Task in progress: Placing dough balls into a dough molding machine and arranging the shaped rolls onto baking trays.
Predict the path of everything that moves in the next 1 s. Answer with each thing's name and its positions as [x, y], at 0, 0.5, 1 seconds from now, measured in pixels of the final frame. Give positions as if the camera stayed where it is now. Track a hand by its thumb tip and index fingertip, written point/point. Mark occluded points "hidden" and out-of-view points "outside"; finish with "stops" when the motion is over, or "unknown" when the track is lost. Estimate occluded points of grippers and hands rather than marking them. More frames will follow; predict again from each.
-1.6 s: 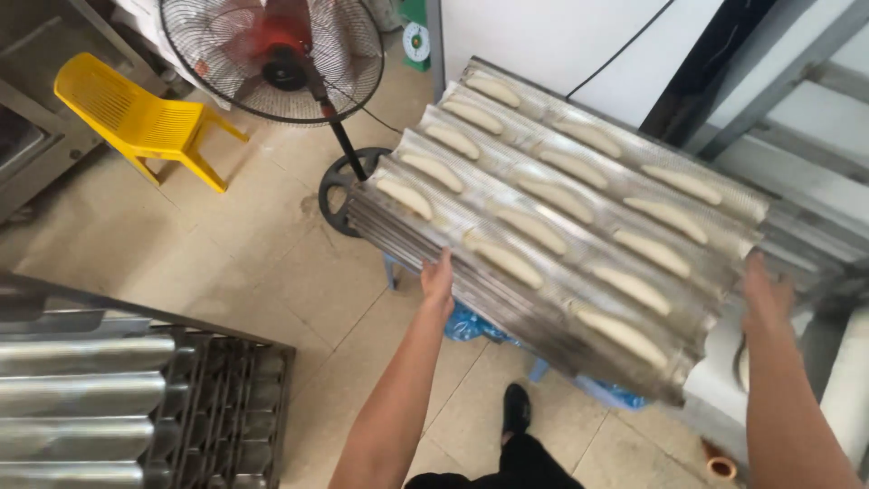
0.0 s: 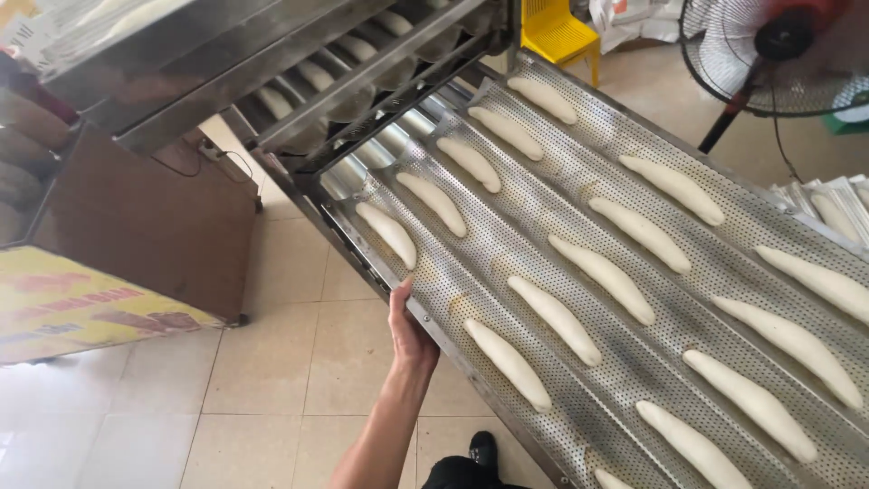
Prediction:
perforated metal baguette tray with dough rolls: [602, 281] [563, 262] [381, 182]
left hand: [405, 282]/[430, 270] [365, 292]/[375, 289] [312, 278]/[300, 266]

